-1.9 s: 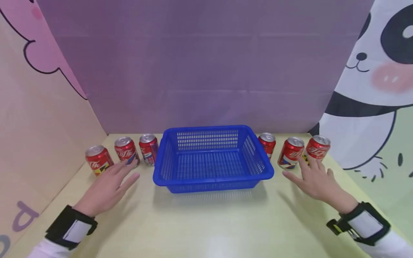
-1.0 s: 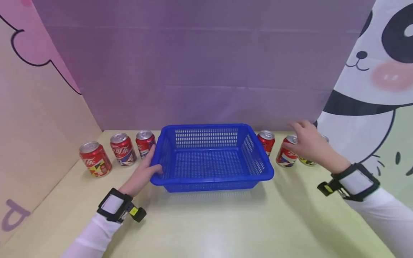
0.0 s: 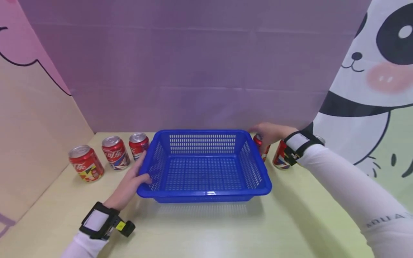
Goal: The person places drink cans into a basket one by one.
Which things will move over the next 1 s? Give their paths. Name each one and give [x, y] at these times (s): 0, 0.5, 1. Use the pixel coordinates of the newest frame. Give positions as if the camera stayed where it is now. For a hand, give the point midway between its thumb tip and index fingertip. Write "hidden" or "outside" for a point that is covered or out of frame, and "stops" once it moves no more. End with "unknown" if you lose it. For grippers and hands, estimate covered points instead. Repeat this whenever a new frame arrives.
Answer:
red cola can: [261, 146] [260, 146] [252, 110]
right hand: [253, 146] [257, 148] [252, 110]

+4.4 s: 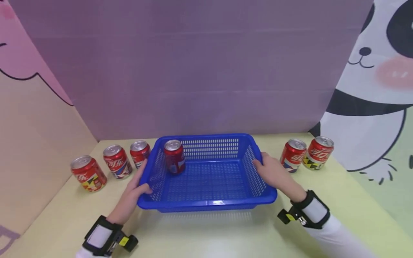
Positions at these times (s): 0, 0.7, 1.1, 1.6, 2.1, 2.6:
red cola can: [140, 153] [140, 153] [140, 153] [141, 158] [143, 155] [143, 128]
left hand: [150, 173] [133, 139] [148, 140] [154, 155] [149, 162] [148, 134]

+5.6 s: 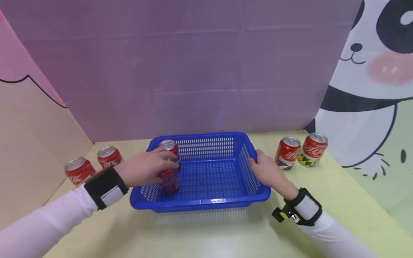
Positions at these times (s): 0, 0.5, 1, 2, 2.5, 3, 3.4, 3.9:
left hand: [173, 175] [150, 156] [147, 163] [152, 174] stops
right hand: [252, 155] [253, 155] [252, 156] [252, 156] [253, 156] [273, 118] [272, 123] [269, 135]

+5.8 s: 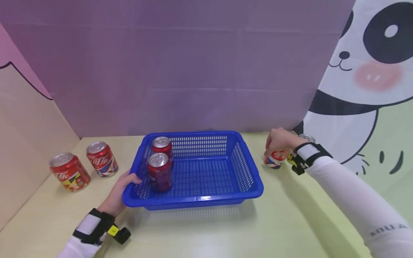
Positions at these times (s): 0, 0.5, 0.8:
red cola can: [276, 155] [256, 118] [231, 122]
right hand: [267, 152] [251, 116] [225, 120]

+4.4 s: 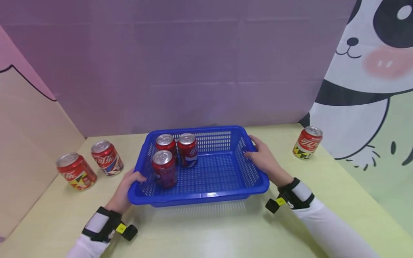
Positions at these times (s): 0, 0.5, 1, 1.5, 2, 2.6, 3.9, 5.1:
red cola can: [107, 158] [107, 158] [107, 158] [107, 158] [107, 158] [111, 160] [116, 156] [192, 156]
left hand: [149, 169] [149, 169] [145, 165] [114, 133] [129, 134] [121, 150] [123, 151] [201, 160]

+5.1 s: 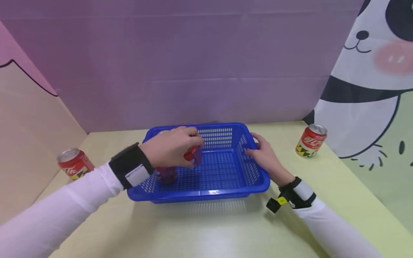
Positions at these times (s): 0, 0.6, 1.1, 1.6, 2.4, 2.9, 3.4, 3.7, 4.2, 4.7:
red cola can: [192, 154] [189, 162] [190, 166] [190, 167] [188, 163] stops
left hand: [201, 159] [197, 169] [196, 174] [195, 172] [130, 125] [145, 150] [149, 156] stops
right hand: [250, 142] [249, 142] [250, 142] [250, 142] [249, 142] [250, 142] [250, 142] [250, 142] [254, 129] [299, 107]

